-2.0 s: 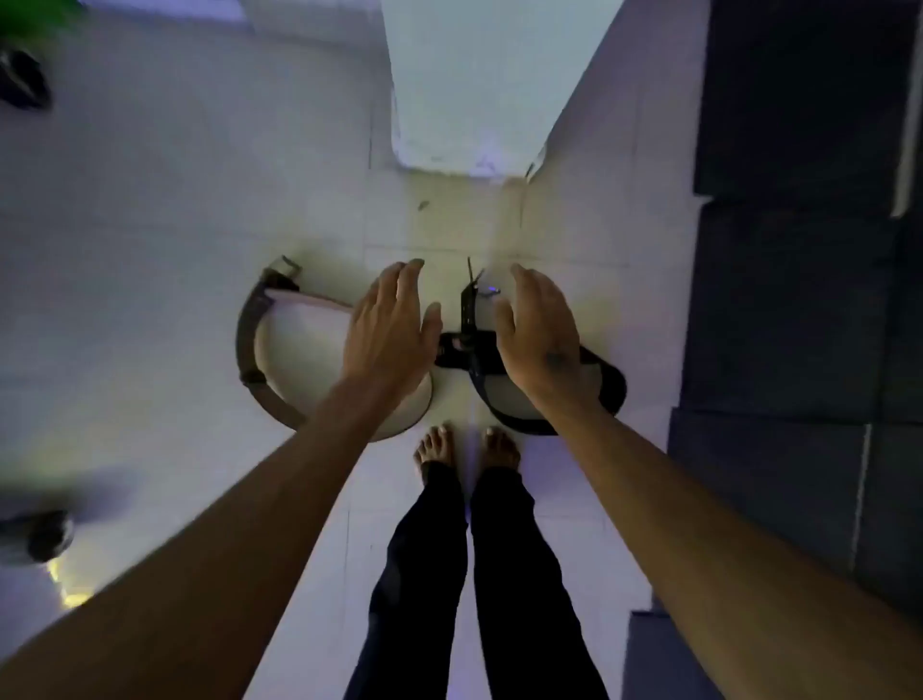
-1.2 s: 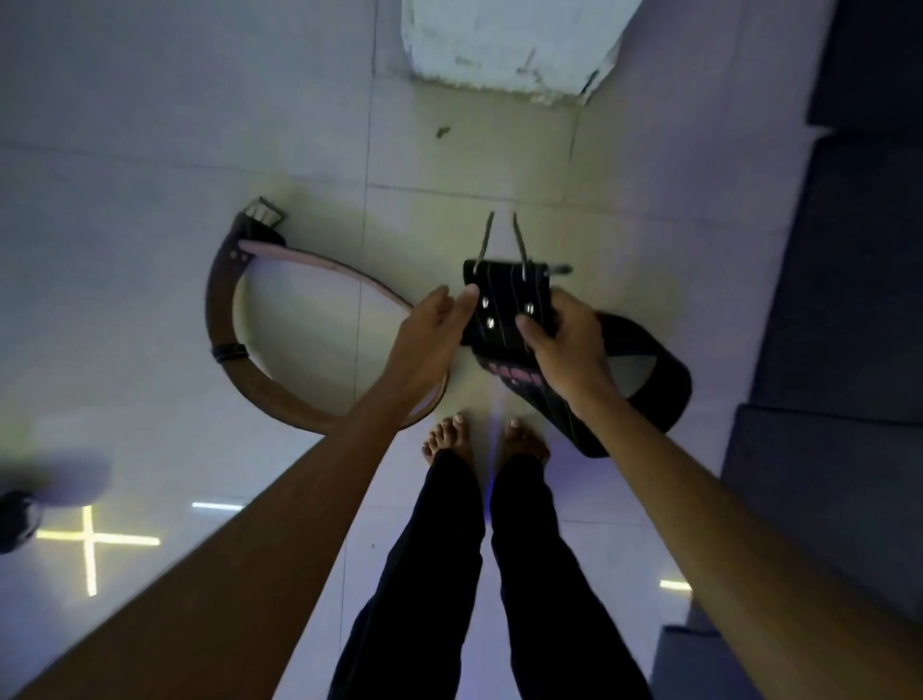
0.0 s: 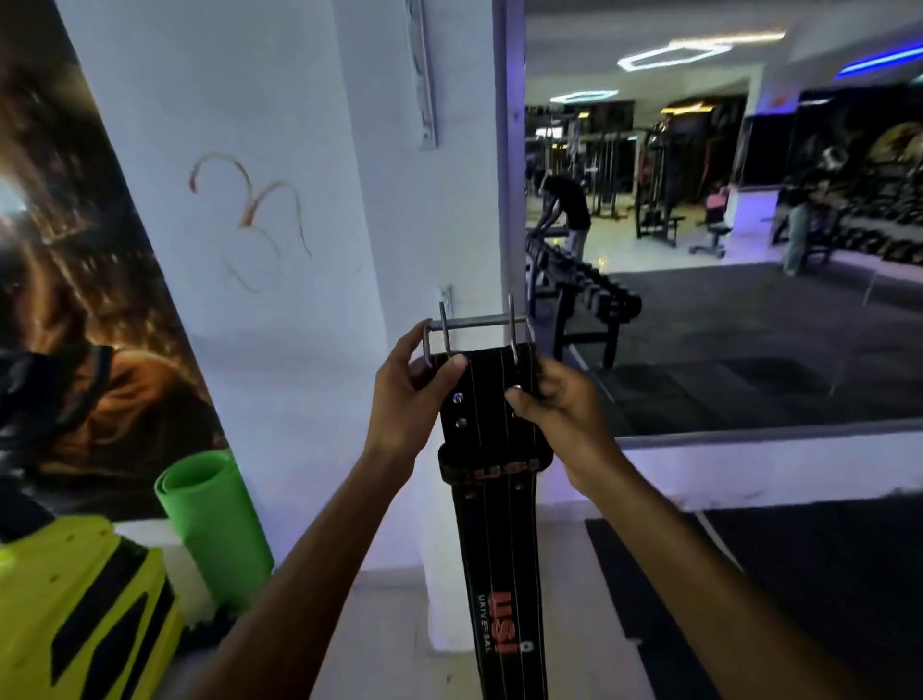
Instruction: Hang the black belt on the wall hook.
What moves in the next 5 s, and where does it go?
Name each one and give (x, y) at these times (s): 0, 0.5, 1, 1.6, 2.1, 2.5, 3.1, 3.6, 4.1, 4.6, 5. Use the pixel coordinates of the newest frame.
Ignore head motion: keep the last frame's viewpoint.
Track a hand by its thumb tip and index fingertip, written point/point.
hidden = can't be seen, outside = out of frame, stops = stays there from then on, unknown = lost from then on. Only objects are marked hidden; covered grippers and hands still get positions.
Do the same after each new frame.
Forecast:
black USI weightlifting belt: (498, 541) (464, 482) (476, 436) (463, 413) (443, 407) (443, 414) (471, 416) (481, 447) (485, 453) (476, 490) (502, 401)
left hand: (459, 364)/(437, 322) (435, 173)/(404, 98) (386, 55)/outside (376, 71)/outside (362, 99)/(330, 35) (365, 78)/(342, 32) (451, 456)/(458, 445) (443, 387)/(448, 368) (443, 448)/(455, 480) (390, 168)/(383, 140) (438, 171)/(451, 151)
right hand: (510, 397)/(504, 370) (511, 233)/(504, 204) (475, 389)/(484, 369) (466, 340)/(471, 328) (479, 384)/(491, 355) (432, 73)/(448, 78) (456, 42)/(477, 36) (456, 88)/(480, 78) (484, 92)/(525, 81) (458, 142)/(470, 122) (496, 150)/(500, 153)

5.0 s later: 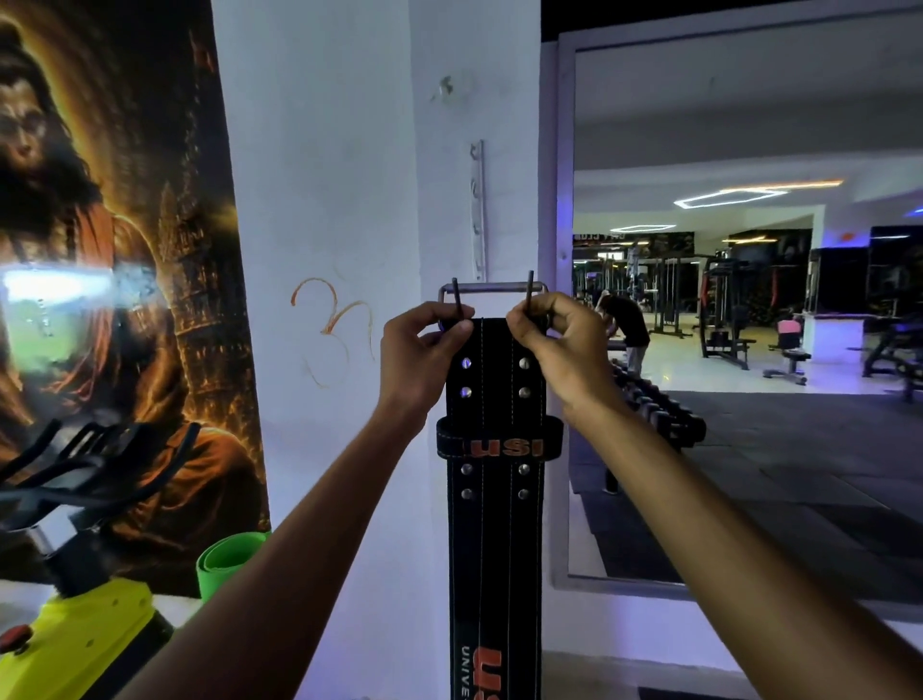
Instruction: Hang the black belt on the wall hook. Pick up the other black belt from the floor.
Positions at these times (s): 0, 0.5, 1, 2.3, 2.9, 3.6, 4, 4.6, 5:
black USI weightlifting belt: (495, 527) (476, 416) (469, 361) (467, 376) (470, 406) stops
left hand: (464, 328)/(473, 317) (455, 293)/(451, 278) (457, 274)/(454, 261) (455, 304)/(453, 295) (444, 395)/(442, 380) outside outside outside outside
right hand: (510, 315)/(514, 316) (486, 284)/(490, 284) (481, 265)/(484, 265) (490, 293)/(503, 278) (487, 401)/(494, 375) outside outside outside outside

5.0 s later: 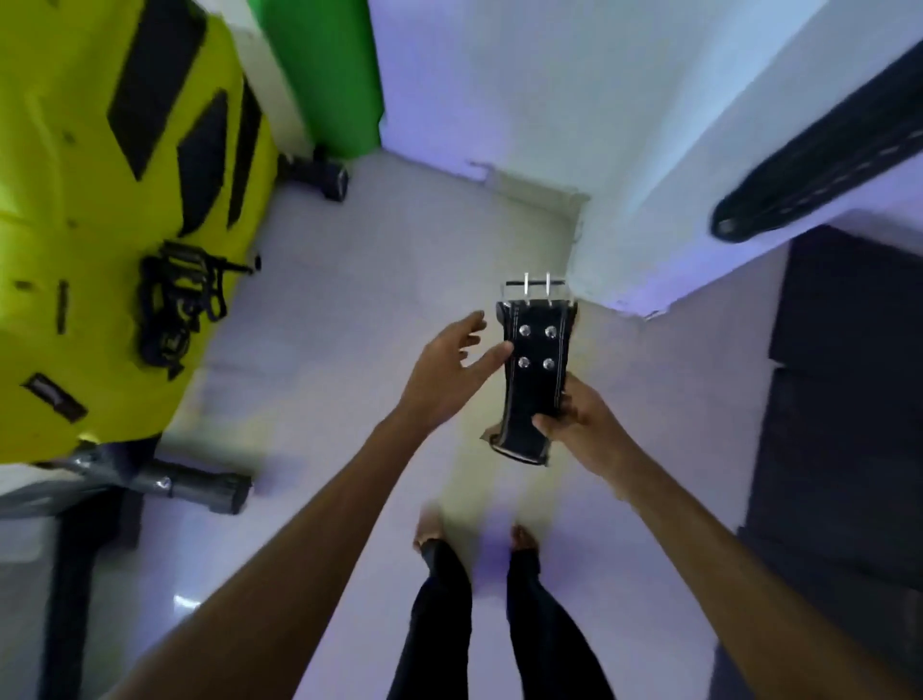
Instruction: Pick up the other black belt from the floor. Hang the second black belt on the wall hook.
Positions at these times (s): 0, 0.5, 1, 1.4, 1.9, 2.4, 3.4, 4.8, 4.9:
black Rishi Fitness weightlifting belt: (528, 397) (887, 415) hidden hidden hidden hidden hidden hidden hidden
left hand: (508, 347)/(485, 316) outside unknown
right hand: (539, 426)/(532, 384) outside unknown

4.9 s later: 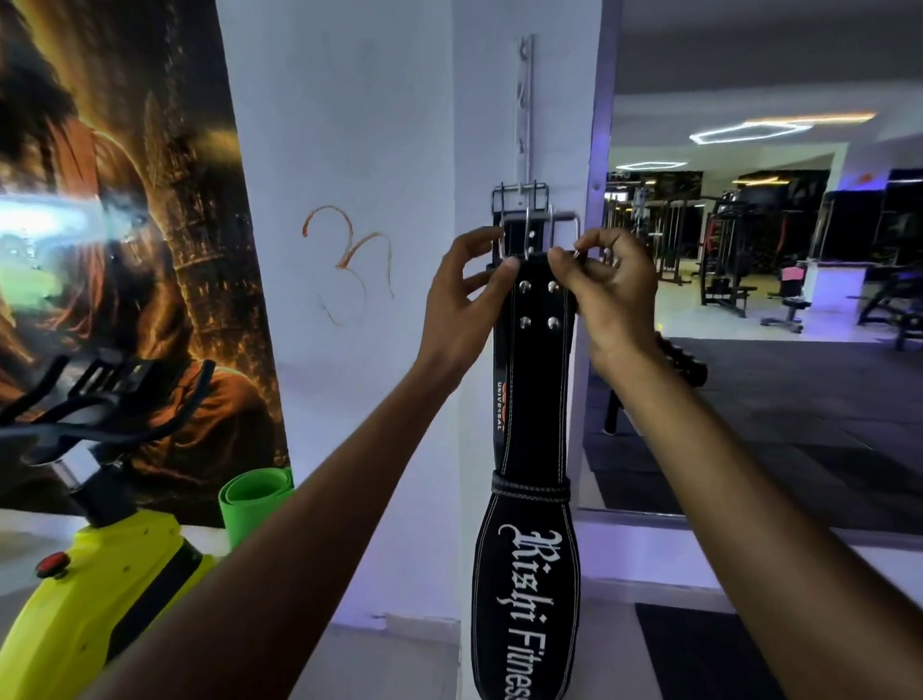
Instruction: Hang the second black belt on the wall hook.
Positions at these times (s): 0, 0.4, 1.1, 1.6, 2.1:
black Rishi Fitness weightlifting belt: (529, 498) (573, 450) (525, 298) (512, 252) (519, 254)
left hand: (510, 259)/(502, 238) (552, 244)/(561, 230) (525, 161)/(518, 143) (511, 109)/(503, 95) (516, 114)/(501, 100)
right hand: (555, 256)/(574, 243) (585, 237)/(589, 217) (544, 152)/(554, 131) (524, 103)/(535, 87) (526, 105)/(542, 101)

